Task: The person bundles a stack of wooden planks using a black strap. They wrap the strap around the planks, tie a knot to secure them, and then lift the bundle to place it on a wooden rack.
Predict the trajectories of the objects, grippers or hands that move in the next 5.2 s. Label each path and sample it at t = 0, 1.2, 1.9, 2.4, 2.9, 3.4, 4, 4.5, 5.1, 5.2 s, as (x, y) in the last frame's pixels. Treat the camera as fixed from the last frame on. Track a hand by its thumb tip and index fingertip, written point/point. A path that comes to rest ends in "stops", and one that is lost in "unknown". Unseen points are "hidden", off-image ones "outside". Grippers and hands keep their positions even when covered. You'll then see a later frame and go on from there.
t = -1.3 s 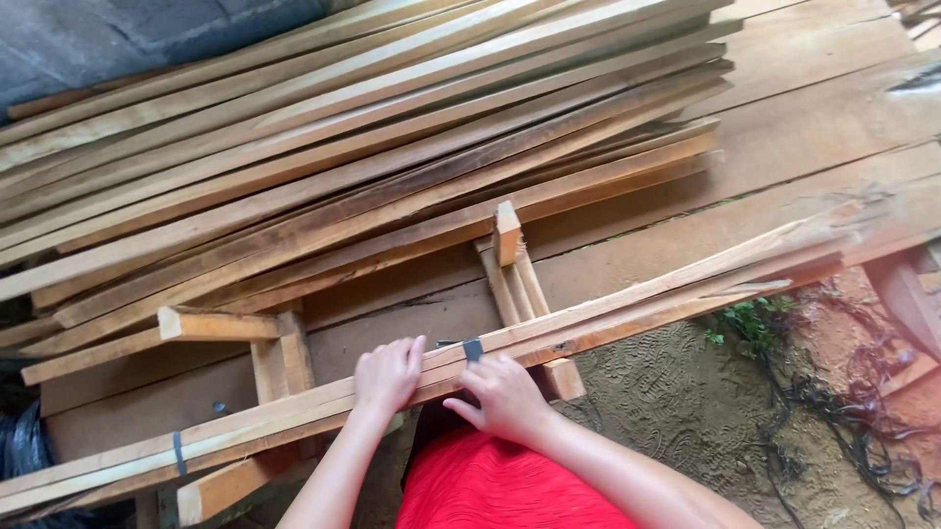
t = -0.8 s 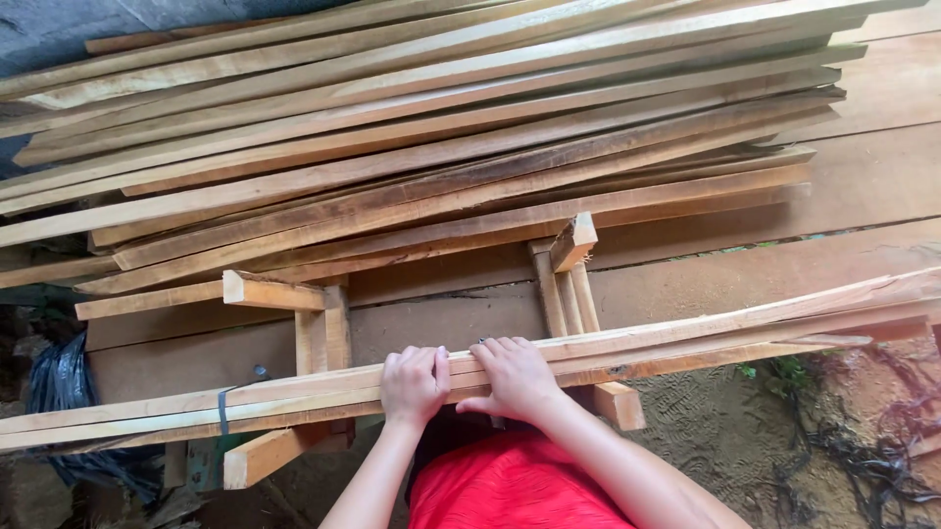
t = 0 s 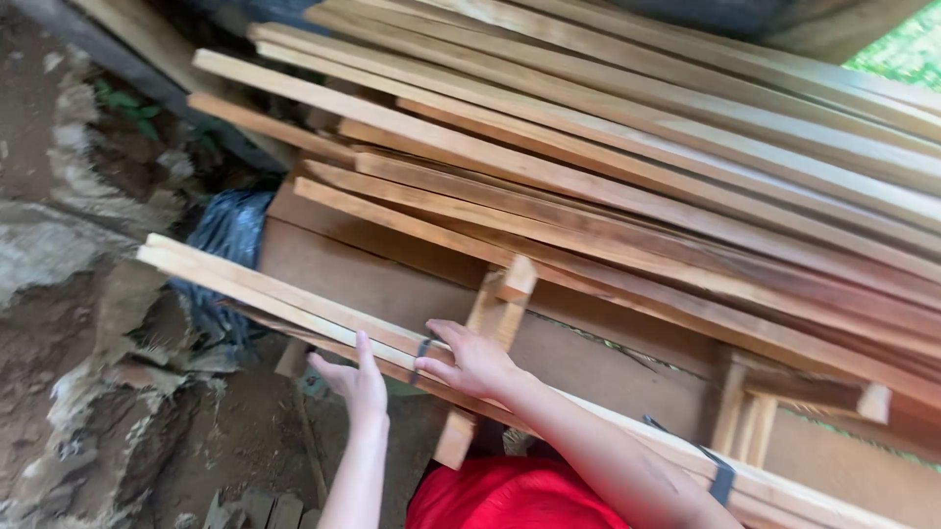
strapped bundle of wooden planks: (537, 408) (507, 398) (537, 424) (555, 395) (559, 386) (557, 380) (563, 381) (586, 393) (602, 395) (593, 395)
left hand: (365, 334)/(308, 351) (368, 348)/(387, 338) (529, 452)/(500, 423) (532, 388)/(512, 390) (507, 368)/(522, 371) (484, 357)/(494, 360) (496, 361)/(495, 390) (715, 427)/(675, 391) (714, 413)/(681, 398) (710, 409)/(680, 398)
right hand: (420, 364)/(433, 322) (378, 324)/(392, 312) (556, 397)/(567, 418) (566, 360)/(596, 362) (587, 349)/(607, 344) (684, 462)/(645, 451) (694, 449)/(655, 441) (719, 462)/(672, 435) (730, 469)/(685, 447) (729, 469)/(685, 454)

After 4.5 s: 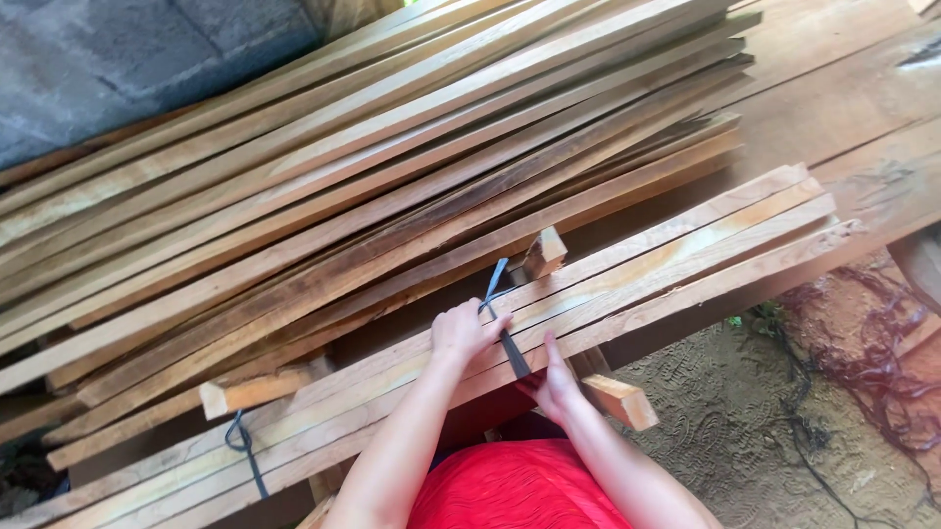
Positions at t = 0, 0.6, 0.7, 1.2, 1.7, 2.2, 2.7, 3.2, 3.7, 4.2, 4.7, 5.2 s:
strapped bundle of wooden planks: (426, 379) (434, 370) (428, 377) (417, 379) (393, 383) (385, 403) (354, 407) (323, 418) (357, 409) (375, 398) (410, 392) (384, 397)
left hand: (512, 320)/(479, 318) (510, 309)/(488, 318) (506, 308)/(487, 318) (423, 334)/(418, 338) (385, 345)/(371, 335) (258, 465)/(256, 459) (197, 466)/outside (196, 490)/outside (181, 505)/(203, 508) (195, 513)/(219, 518) (413, 525)/outside (336, 436)/(367, 432)
right hand: (552, 334)/(527, 339) (564, 331)/(545, 338) (564, 331)/(550, 342) (562, 325)/(550, 333) (478, 380)/(472, 406) (291, 454)/(288, 436) (173, 471)/(225, 420) (168, 485)/(224, 419) (174, 478)/(230, 414) (299, 446)/(280, 424) (440, 346)/(465, 313) (451, 344)/(461, 324)

